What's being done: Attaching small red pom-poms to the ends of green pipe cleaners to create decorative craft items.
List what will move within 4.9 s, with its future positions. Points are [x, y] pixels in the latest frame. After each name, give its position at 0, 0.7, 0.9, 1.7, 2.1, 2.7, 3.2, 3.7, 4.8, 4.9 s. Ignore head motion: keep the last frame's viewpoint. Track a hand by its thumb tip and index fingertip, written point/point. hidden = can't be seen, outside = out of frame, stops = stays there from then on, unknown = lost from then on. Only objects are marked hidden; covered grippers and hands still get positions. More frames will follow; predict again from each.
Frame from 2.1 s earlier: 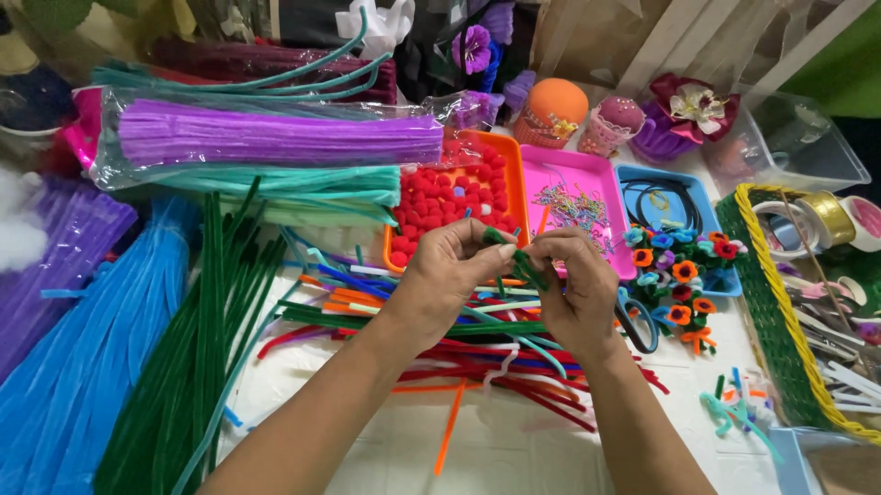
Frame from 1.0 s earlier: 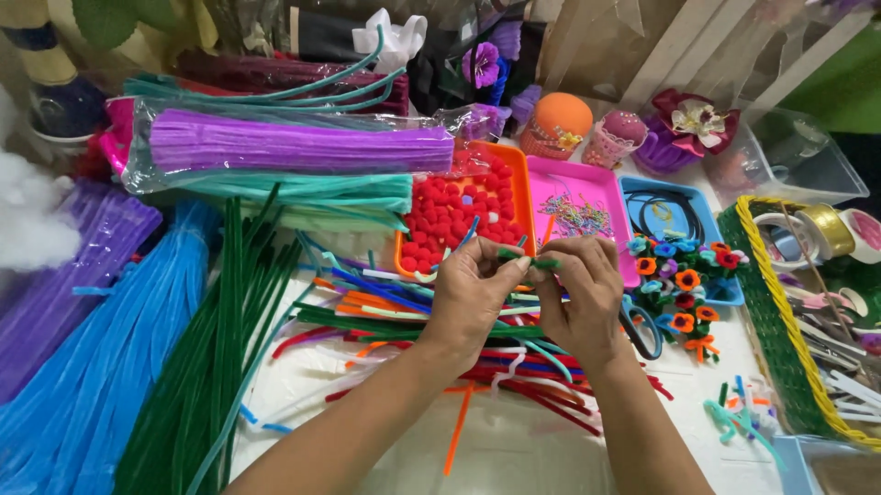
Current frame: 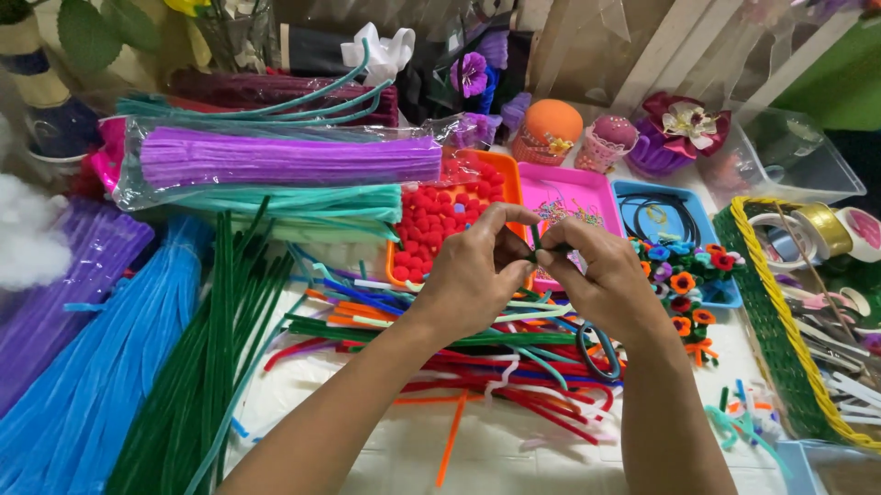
short dark green pipe cleaner sprig: [533, 256] [530, 257] [530, 259] [517, 237] [513, 256] [502, 249] [503, 243] [496, 236] [515, 261] [510, 245]
left hand: [528, 269]/[535, 219] [522, 253]/[523, 247] [525, 266]/[528, 259] [522, 240]/[523, 227] [513, 238]/[518, 227] [505, 230]/[506, 223] [509, 235]/[511, 220] [507, 233]/[507, 223] [513, 274]/[516, 264] [516, 253]/[514, 243]
right hand: [545, 259]/[541, 257] [541, 247]/[537, 253] [539, 248]/[535, 254] [529, 246]/[523, 261] [528, 256]/[520, 271] [509, 252]/[493, 275] [513, 253]/[495, 263] [498, 263]/[487, 279] [530, 246]/[522, 263] [540, 233]/[519, 236]

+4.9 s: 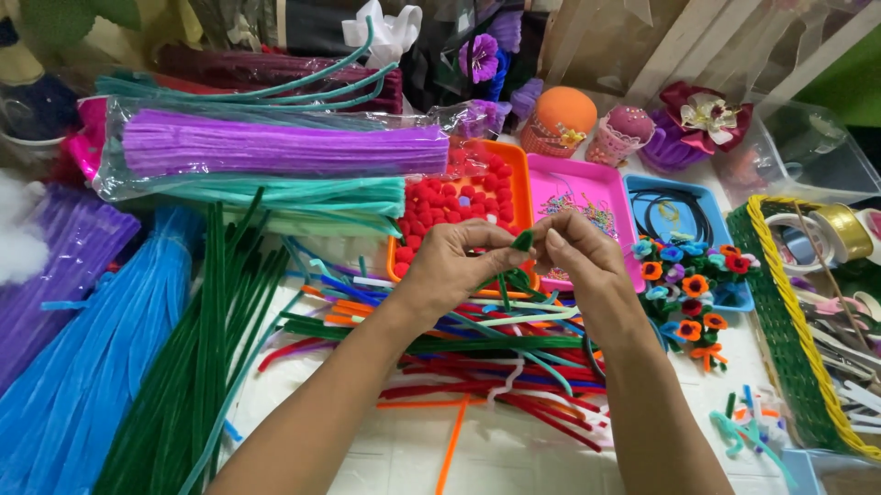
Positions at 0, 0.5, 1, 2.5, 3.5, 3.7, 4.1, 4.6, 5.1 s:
short dark green pipe cleaner sprig: [520, 246] [517, 235] [516, 235] [503, 268] [501, 255] [502, 256] [500, 268] [497, 257] [503, 263]
left hand: [527, 255]/[525, 244] [526, 247]/[524, 232] [526, 245]/[528, 229] [496, 257]/[498, 249] [496, 247]/[497, 242] [500, 246]/[502, 243] [502, 255]/[503, 249] [490, 242]/[486, 236] [508, 251]/[503, 241]
right hand: [553, 234]/[530, 236] [530, 248]/[506, 243] [533, 246]/[509, 234] [522, 266]/[514, 270] [516, 250]/[501, 242] [507, 257]/[502, 248] [510, 267]/[502, 277] [495, 263]/[500, 247] [513, 257]/[510, 253]

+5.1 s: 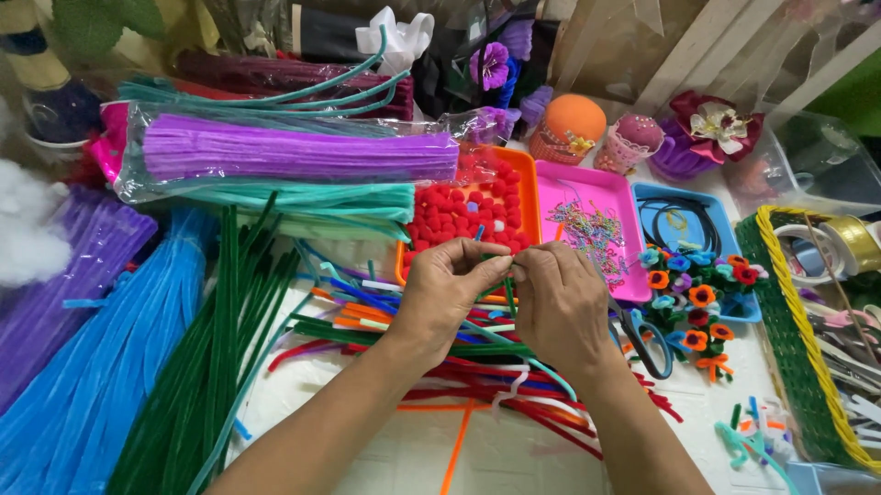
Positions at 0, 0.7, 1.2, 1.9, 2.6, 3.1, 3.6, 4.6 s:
short dark green pipe cleaner sprig: [509, 271] [499, 252] [518, 268] [527, 292] [511, 270] hidden hidden hidden
left hand: [514, 260]/[510, 249] [505, 261]/[488, 227] [522, 283]/[527, 273] [519, 290]/[525, 290] [504, 302]/[519, 284] [493, 271]/[504, 251] [485, 269]/[493, 247] [515, 264]/[514, 243]
right hand: [519, 266]/[517, 261] [512, 269]/[503, 276] [540, 270]/[532, 236] [543, 287]/[536, 303] [531, 264]/[531, 254] [527, 263]/[520, 260] [507, 265]/[506, 263] [531, 251]/[528, 255]

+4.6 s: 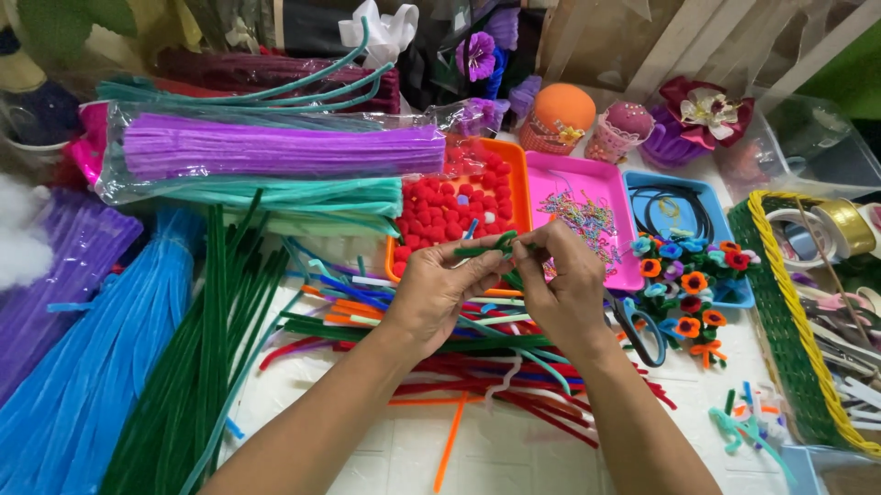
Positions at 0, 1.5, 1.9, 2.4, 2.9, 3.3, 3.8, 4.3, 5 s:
short dark green pipe cleaner sprig: [493, 247] [482, 246] [478, 250] [478, 245] [491, 243] [491, 244] [485, 262] [481, 268] [518, 276]
left hand: [504, 256]/[503, 235] [488, 256]/[501, 241] [486, 249]/[495, 250] [498, 262]/[506, 243] [491, 251]/[500, 233] [490, 248]/[500, 237] [487, 265]/[493, 288] [479, 274]/[481, 295] [520, 294]/[527, 278]
right hand: [519, 242]/[517, 246] [514, 247]/[487, 235] [514, 252]/[485, 251] [527, 252]/[491, 247] [526, 241]/[516, 223] [520, 244]/[511, 246] [504, 257]/[490, 266] [496, 264]/[485, 261] [533, 251]/[526, 260]

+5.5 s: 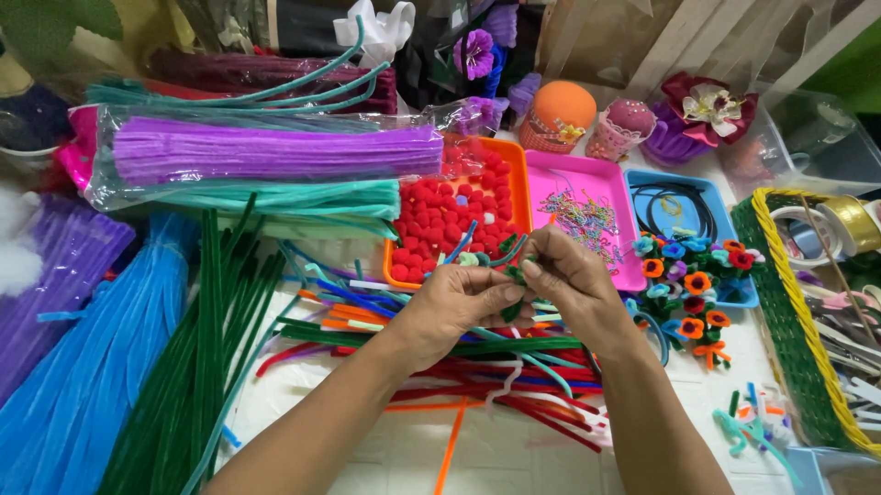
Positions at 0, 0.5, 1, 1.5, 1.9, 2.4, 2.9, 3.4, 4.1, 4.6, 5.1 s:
short dark green pipe cleaner sprig: [516, 286] [511, 281] [517, 267] [510, 262] [507, 257] [506, 258] [507, 259] [504, 249] [496, 265] [498, 255] [510, 264]
left hand: [521, 289]/[528, 291] [526, 281]/[531, 285] [504, 270]/[514, 278] [501, 271]/[509, 274] [502, 272]/[508, 279] [505, 277]/[507, 282] [496, 266]/[507, 272] [495, 259]/[505, 258] [500, 258]/[503, 265] [492, 268]/[493, 267] [492, 274]/[497, 269]
right hand: [527, 264]/[518, 272] [526, 255]/[518, 255] [528, 268]/[522, 257] [518, 259]/[520, 257] [518, 250]/[514, 255] [512, 254]/[506, 228] [522, 257]/[519, 254] [515, 251]/[510, 257] [507, 259]/[509, 262] [503, 263]/[505, 267] [503, 263]/[491, 259]

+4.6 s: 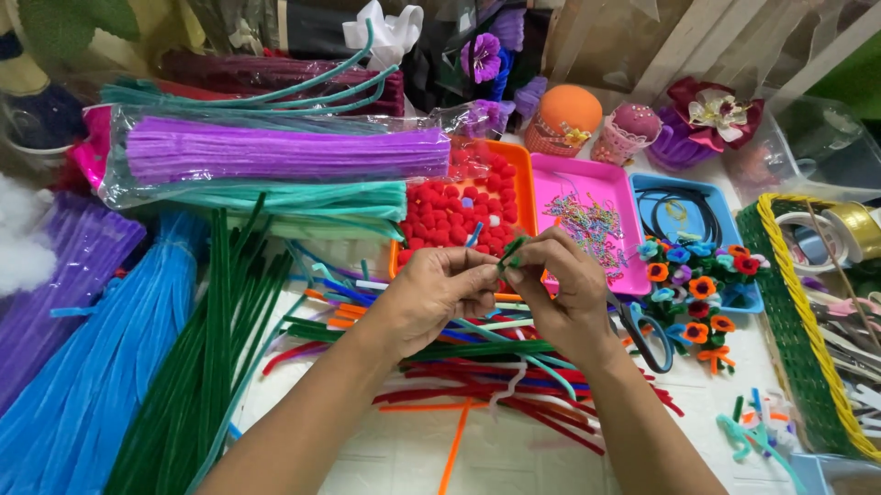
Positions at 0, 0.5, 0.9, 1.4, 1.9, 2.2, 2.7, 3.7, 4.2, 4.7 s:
short dark green pipe cleaner sprig: [505, 257] [517, 266] [513, 270] [516, 263] [509, 265] [513, 280] [519, 285] [508, 263] [502, 283] [502, 259]
left hand: [498, 270]/[500, 269] [498, 275]/[503, 271] [499, 284]/[499, 280] [508, 272]/[511, 266] [505, 274]/[524, 234] [508, 267]/[515, 253] [512, 275]/[517, 276] [506, 250]/[506, 259] [509, 275]/[511, 260] [499, 252]/[498, 242]
right hand: [510, 265]/[512, 269] [510, 265]/[498, 260] [510, 271]/[511, 273] [519, 264]/[517, 276] [520, 269]/[529, 273] [525, 279]/[525, 285] [528, 269]/[530, 278] [517, 267]/[504, 287] [510, 279]/[498, 301] [505, 266]/[508, 286]

